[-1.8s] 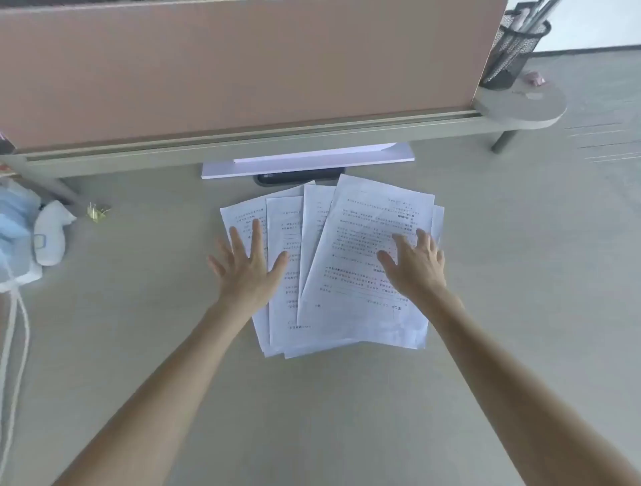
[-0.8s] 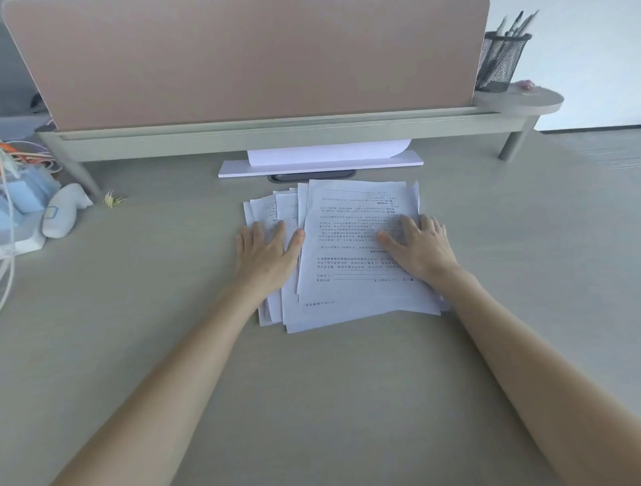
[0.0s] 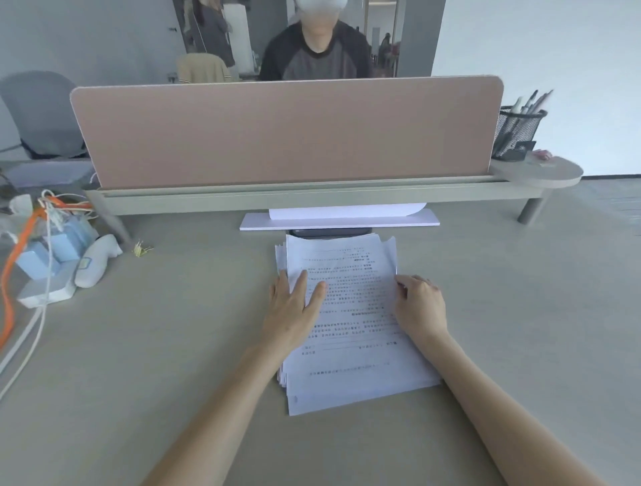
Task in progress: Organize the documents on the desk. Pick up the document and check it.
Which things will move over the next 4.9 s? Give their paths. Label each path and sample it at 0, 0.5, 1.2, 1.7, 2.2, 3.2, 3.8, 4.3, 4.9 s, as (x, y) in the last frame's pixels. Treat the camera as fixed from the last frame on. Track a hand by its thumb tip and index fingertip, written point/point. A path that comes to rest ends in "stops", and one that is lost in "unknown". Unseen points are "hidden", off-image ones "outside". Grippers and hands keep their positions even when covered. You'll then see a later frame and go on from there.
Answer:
stack of printed white papers: (349, 317) (348, 317) (347, 315) (364, 231) (370, 251) (377, 263) (374, 255) (372, 248) (362, 239)
left hand: (322, 285)/(304, 270) (311, 297)/(289, 280) (314, 306)/(313, 287) (318, 262)/(322, 246) (330, 250)/(329, 231) (322, 242)/(334, 234) (327, 261)/(335, 257) (341, 286)/(339, 281) (332, 274)/(333, 272)
right hand: (409, 294)/(402, 300) (403, 291)/(405, 302) (413, 305)/(407, 314) (430, 241)/(429, 226) (452, 192)/(444, 183) (461, 169)/(495, 125) (429, 223)/(436, 210) (425, 249)/(420, 235) (410, 251)/(408, 257)

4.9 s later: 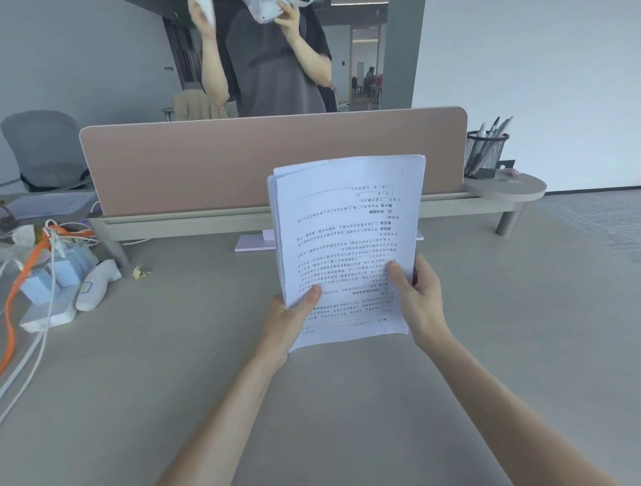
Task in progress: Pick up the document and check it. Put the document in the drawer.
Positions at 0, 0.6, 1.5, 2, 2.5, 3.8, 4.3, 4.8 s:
stack of printed white papers: (348, 253) (345, 269) (468, 482) outside outside outside outside outside
left hand: (321, 287)/(322, 285) (315, 282)/(322, 284) (380, 457)/(374, 426) outside outside outside outside outside
right hand: (391, 262)/(391, 268) (386, 268)/(385, 269) (558, 478)/(531, 449) outside outside outside outside outside

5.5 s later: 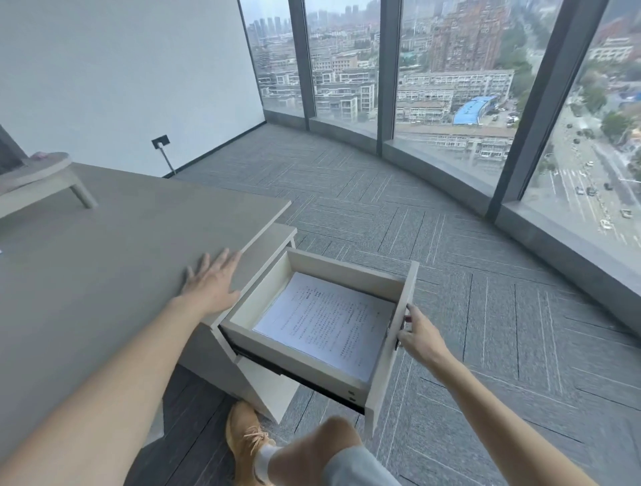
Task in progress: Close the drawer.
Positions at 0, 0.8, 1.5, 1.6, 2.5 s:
light grey cabinet drawer: (330, 329) (290, 310) (265, 296) (262, 294) (255, 289)
left hand: (238, 290)/(237, 249) (228, 281)/(241, 238) (228, 278)/(240, 237) (225, 277)/(239, 237) (236, 280)/(240, 239)
right hand: (403, 335)/(402, 307) (327, 314)/(335, 280) (275, 297)/(292, 270) (269, 296)/(284, 270) (256, 292)/(272, 265)

